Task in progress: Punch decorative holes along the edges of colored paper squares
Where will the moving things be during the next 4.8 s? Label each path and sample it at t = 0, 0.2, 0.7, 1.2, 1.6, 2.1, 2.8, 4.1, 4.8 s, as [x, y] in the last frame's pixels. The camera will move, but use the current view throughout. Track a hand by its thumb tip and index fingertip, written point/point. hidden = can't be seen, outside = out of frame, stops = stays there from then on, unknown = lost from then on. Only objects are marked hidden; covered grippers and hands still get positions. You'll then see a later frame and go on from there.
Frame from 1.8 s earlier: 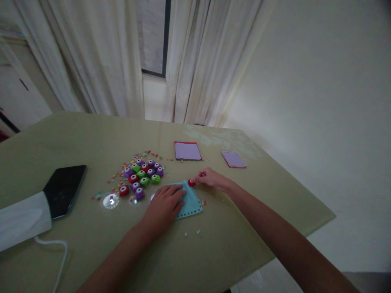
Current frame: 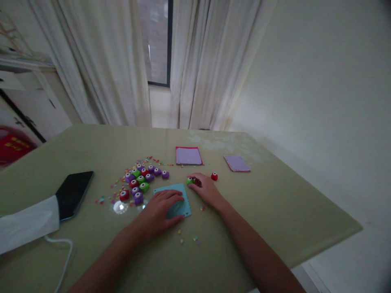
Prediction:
light blue paper square: [172, 203] [170, 199] [167, 194] stops
green craft punch: [190, 181] [190, 184] [188, 189] [187, 191] [187, 195] [186, 192] [187, 194] [184, 196] [185, 198]
left hand: [182, 216]/[185, 201] [179, 209]/[180, 193] [177, 202]/[178, 190] [177, 200]/[177, 189] [175, 198]/[175, 186] [176, 201]/[176, 186] stops
right hand: [189, 184]/[185, 177] [191, 188]/[188, 181] [189, 194]/[188, 189] [189, 197]/[187, 190] [189, 201]/[186, 193] [187, 197]/[186, 191] [188, 199]/[186, 192] [187, 198]/[183, 193] [188, 200]/[184, 195]

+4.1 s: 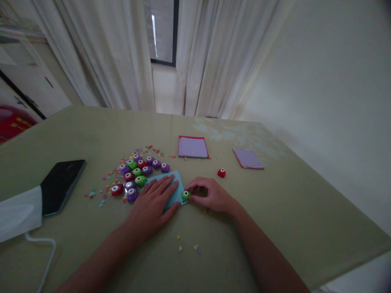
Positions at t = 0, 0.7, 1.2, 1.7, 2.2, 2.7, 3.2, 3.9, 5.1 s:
green craft punch: [186, 195] [186, 198] [186, 198] [187, 196] [185, 196] [185, 198] [180, 202] stops
right hand: [188, 198]/[185, 192] [189, 201]/[185, 194] [189, 201]/[185, 194] [190, 199]/[187, 193] [189, 198]/[185, 192] [184, 196]/[187, 192] [182, 202]/[186, 194] [180, 200]/[191, 194] [182, 200]/[200, 193]

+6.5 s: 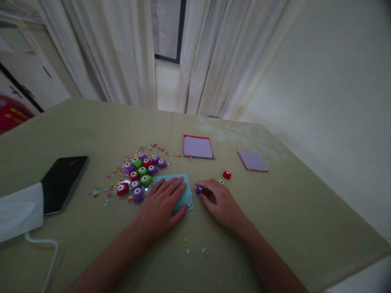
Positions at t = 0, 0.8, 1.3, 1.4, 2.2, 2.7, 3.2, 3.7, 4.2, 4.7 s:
purple craft punch: [200, 190] [197, 196] [198, 194] [197, 194] [198, 194] [194, 197] stops
right hand: [202, 194]/[195, 187] [198, 201]/[192, 193] [199, 199]/[194, 190] [198, 199]/[194, 190] [197, 200]/[194, 191] [195, 201]/[191, 193] [196, 201]/[189, 194] [197, 202]/[189, 195] [197, 201]/[193, 190] [191, 196]/[193, 194]

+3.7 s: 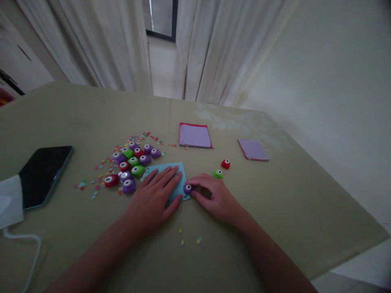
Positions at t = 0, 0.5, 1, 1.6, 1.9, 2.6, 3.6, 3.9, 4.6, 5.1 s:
purple craft punch: [188, 189] [188, 189] [188, 186] [191, 185] [191, 185] [190, 184] [209, 176] [215, 174] stops
purple craft punch: [145, 160] [145, 160] [145, 160] [145, 160] [145, 160] [145, 160] [145, 160] [152, 158] [191, 178] [192, 178]
left hand: [179, 195]/[183, 174] [179, 195]/[183, 174] [180, 194]/[183, 174] [180, 193]/[183, 175] [179, 193]/[184, 175] [180, 194]/[184, 176] [180, 195]/[181, 178] [180, 196]/[181, 183] [178, 188]/[180, 174] [178, 190]/[180, 175]
right hand: [193, 192]/[184, 186] [193, 192]/[188, 181] [186, 187]/[189, 184] [186, 188]/[197, 185] unknown

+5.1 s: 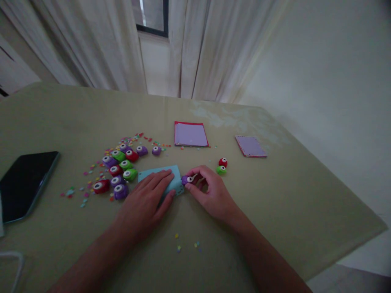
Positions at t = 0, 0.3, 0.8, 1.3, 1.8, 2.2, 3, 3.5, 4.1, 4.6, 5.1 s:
purple craft punch: [187, 180] [187, 181] [188, 183] [186, 187] [182, 186] stops
right hand: [187, 185]/[187, 178] [187, 185]/[185, 179] [187, 186]/[185, 181] [186, 191]/[182, 185] [183, 189]/[176, 182] [183, 187]/[178, 180] [181, 187]/[176, 182] [181, 188]/[176, 182] [181, 187]/[175, 182] [181, 188]/[176, 184] [181, 186]/[180, 178]

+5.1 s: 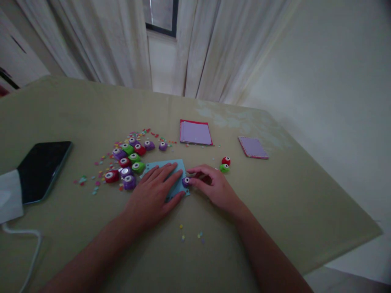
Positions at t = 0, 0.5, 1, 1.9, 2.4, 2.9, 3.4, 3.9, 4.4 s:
light blue paper square: [167, 180] [167, 179] [168, 178] [168, 179] [169, 190] [171, 184] [168, 181] [166, 179] [166, 178]
purple craft punch: [186, 181] [188, 180] [188, 180] [209, 173] [220, 171] stops
green craft punch: [138, 168] [138, 168] [138, 168] [138, 168] [139, 168] [196, 170] [194, 170] [190, 171] [191, 171]
left hand: [181, 192]/[183, 172] [180, 190]/[183, 173] [181, 190]/[183, 173] [182, 190]/[183, 173] [182, 199]/[184, 182] [183, 193]/[185, 174] [182, 190]/[182, 173] [177, 184]/[178, 171] [178, 183]/[178, 171]
right hand: [188, 180]/[186, 173] [184, 180]/[186, 177] [182, 180]/[193, 178] [209, 167]/[206, 163] [145, 168]/[137, 166] [197, 173]/[192, 167] [195, 173]/[194, 168] stops

